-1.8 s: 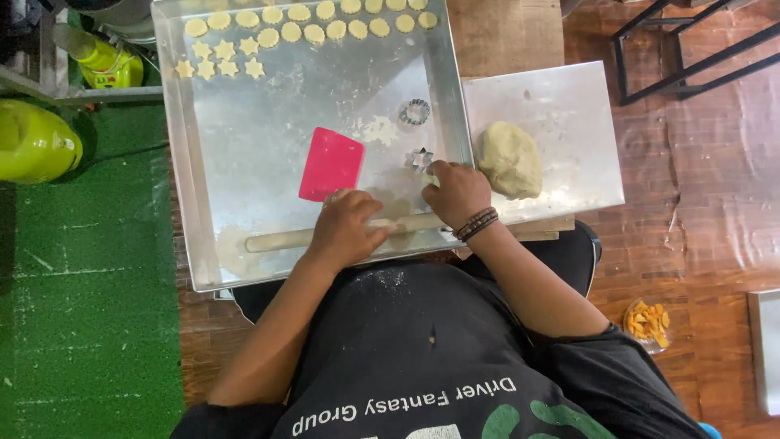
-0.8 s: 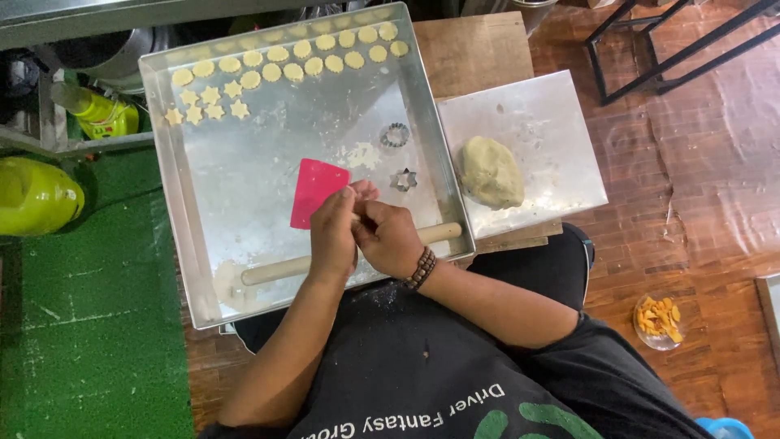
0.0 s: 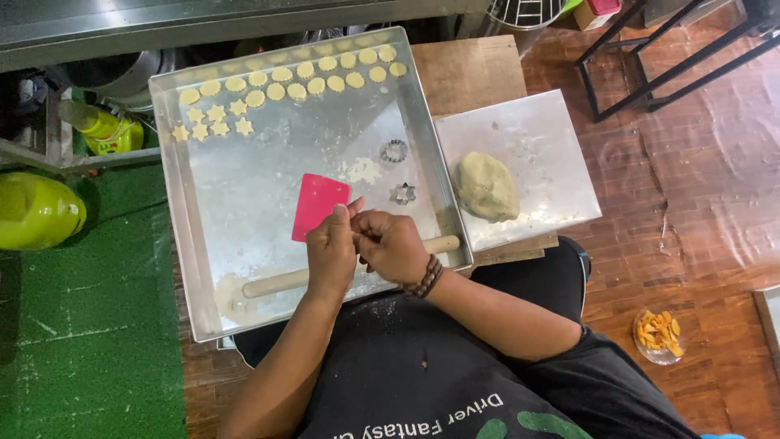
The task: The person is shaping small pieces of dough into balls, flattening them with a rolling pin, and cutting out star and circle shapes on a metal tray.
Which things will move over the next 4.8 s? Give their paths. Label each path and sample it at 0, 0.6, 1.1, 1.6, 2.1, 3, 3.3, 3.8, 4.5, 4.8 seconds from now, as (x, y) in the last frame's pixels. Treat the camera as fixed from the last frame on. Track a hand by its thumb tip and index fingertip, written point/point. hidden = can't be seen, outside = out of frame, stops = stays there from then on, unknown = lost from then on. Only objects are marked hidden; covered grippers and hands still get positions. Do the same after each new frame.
left hand: (335, 207)/(355, 196) (334, 207)/(361, 194) (328, 210)/(328, 184) (342, 212)/(368, 203) (322, 210)/(362, 203) (331, 208)/(362, 202) (338, 210)/(351, 195) (295, 216)/(354, 189) (353, 225)/(353, 204) (354, 241)/(344, 196)
right hand: (354, 234)/(350, 234) (357, 239)/(351, 235) (352, 248)/(343, 232) (356, 234)/(364, 254) (347, 243)/(341, 237) (351, 240)/(338, 235) (356, 243)/(347, 234) (348, 240)/(347, 231) (361, 237)/(356, 227) (354, 226)/(358, 224)

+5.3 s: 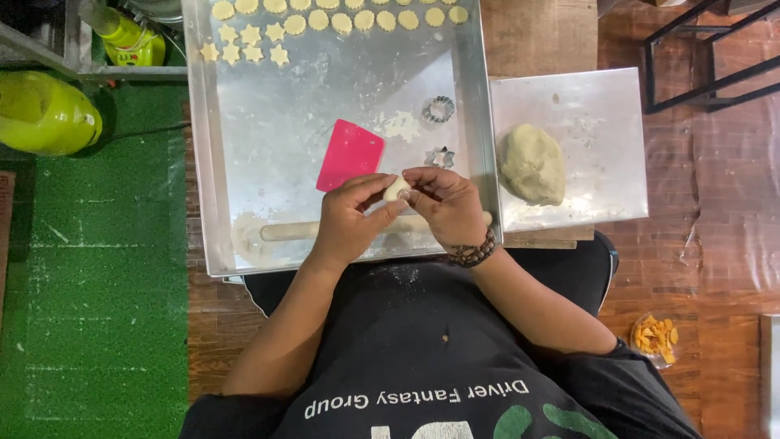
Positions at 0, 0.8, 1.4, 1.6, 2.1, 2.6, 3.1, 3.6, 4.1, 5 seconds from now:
left hand: (404, 206)/(390, 176) (395, 213)/(385, 185) (405, 219)/(397, 195) (402, 213)/(397, 193) (388, 192)/(392, 182) (400, 191)/(388, 184) (366, 154)/(382, 157) (396, 219)/(403, 127) (463, 244)/(443, 140) (441, 213)/(423, 109)
right hand: (404, 188)/(403, 174) (401, 193)/(405, 180) (394, 199)/(402, 192) (397, 204)/(406, 182) (403, 190)/(404, 181) (397, 203)/(397, 181) (373, 197)/(363, 200) (396, 190)/(378, 167) (454, 147)/(417, 113) (416, 167)/(391, 167)

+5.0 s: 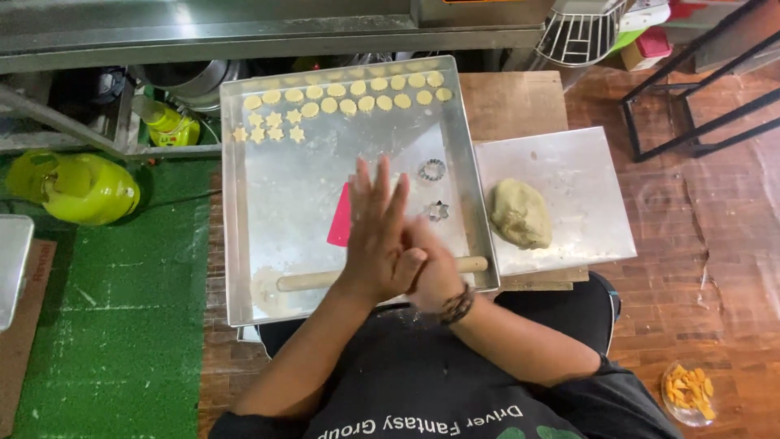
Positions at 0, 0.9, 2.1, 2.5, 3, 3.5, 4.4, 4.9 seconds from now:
left hand: (427, 255)/(406, 174) (439, 272)/(434, 200) (454, 295)/(449, 212) (449, 289)/(448, 208) (437, 263)/(424, 196) (440, 279)/(435, 204) (453, 288)/(439, 207) (418, 262)/(416, 195)
right hand: (411, 221)/(390, 222) (444, 198)/(395, 170) (377, 236)/(379, 215) (381, 243)/(381, 222) (384, 234)/(379, 214) (387, 231)/(374, 213) (403, 201)/(373, 192) (408, 206)/(367, 198)

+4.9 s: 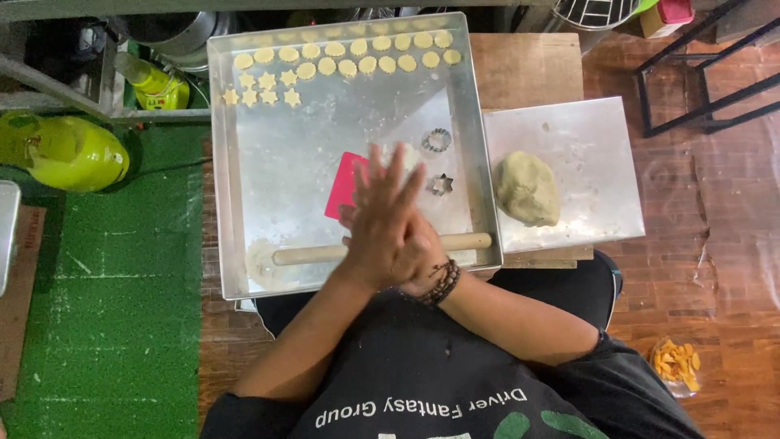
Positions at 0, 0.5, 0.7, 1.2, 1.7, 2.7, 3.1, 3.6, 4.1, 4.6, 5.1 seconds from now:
small piece of dough: hidden hidden hidden hidden hidden (395, 203) (397, 223) (398, 212) stops
wooden rolling pin: (381, 250) (381, 250) (381, 250) (381, 250) (381, 250) (381, 250) (381, 251) (378, 242) (380, 232) stops
pink plastic dough scraper: (352, 187) (352, 187) (352, 187) (352, 187) (352, 187) (352, 187) (352, 187) (352, 187) (352, 187) (343, 171) (335, 166)
star-shaped metal cookie cutter: (440, 185) (440, 185) (440, 185) (440, 185) (440, 185) (440, 185) (440, 185) (440, 185) (440, 185) (440, 185) (446, 161)
left hand: (426, 239)/(425, 167) (451, 249)/(441, 178) (435, 235)/(424, 160) (462, 267)/(451, 181) (428, 235)/(424, 165) (366, 193)/(356, 158) (374, 262)/(373, 244) (370, 253)/(375, 236) (373, 245)/(375, 227) (372, 243)/(371, 239) (374, 239)/(375, 223)
right hand: (416, 179)/(371, 168) (434, 149)/(376, 145) (430, 168)/(367, 161) (459, 225)/(440, 154) (416, 209)/(386, 169) (391, 200)/(387, 190) (398, 231)/(391, 209) (426, 217)/(419, 210) (418, 210)/(411, 201) (356, 203)/(356, 185) (439, 191)/(441, 184)

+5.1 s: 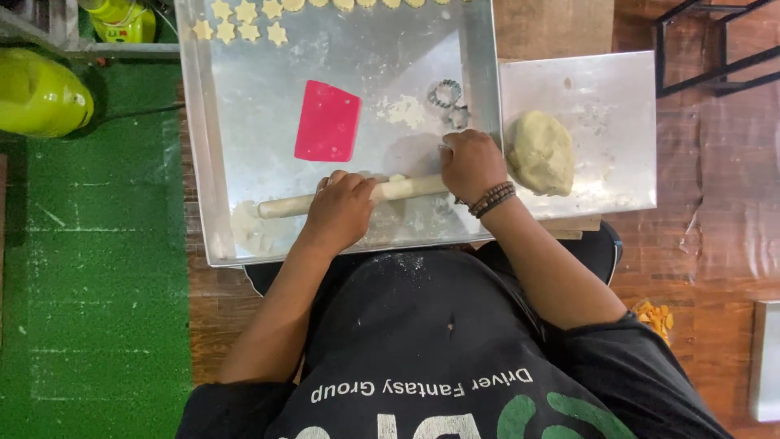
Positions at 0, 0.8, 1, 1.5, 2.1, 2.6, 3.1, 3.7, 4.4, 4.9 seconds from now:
wooden rolling pin: (380, 193) (378, 185) (379, 175) (377, 158) (376, 147) (377, 163) (378, 176) (379, 193) (373, 153) (375, 160)
left hand: (371, 203)/(373, 185) (377, 164)/(364, 133) (378, 153)/(361, 119) (372, 121)/(356, 95) (369, 96)/(352, 79) (376, 135)/(361, 108) (382, 158)/(361, 129) (384, 187)/(365, 157) (366, 96)/(344, 75) (375, 117)/(354, 94)
right hand: (444, 152)/(445, 144) (406, 147)/(418, 111) (410, 137)/(417, 96) (411, 104)/(420, 78) (411, 86)/(421, 69) (411, 117)/(424, 94) (412, 144)/(420, 106) (413, 174)/(426, 140) (411, 83)/(424, 59) (415, 103)/(427, 79)

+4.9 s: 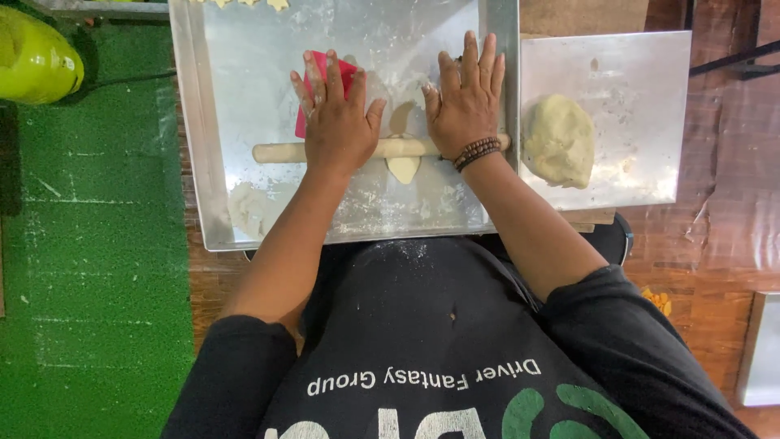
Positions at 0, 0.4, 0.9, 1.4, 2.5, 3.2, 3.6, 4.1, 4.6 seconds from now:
wooden rolling pin: (381, 148) (381, 163) (382, 177) (379, 147) (381, 165) (381, 161) (378, 137) (381, 165) (383, 194)
left hand: (382, 98)/(360, 71) (391, 138)/(366, 101) (383, 162)/(362, 124) (375, 97)/(346, 61) (395, 149)/(367, 105) (385, 137)/(363, 98) (371, 82)/(349, 51) (387, 155)/(364, 113) (392, 215)/(376, 174)
right hand: (426, 83)/(440, 56) (425, 127)/(439, 95) (419, 152)/(433, 119) (426, 89)/(438, 60) (430, 137)/(441, 98) (426, 125)/(436, 86) (427, 71)/(435, 42) (424, 141)/(439, 101) (429, 208)/(447, 165)

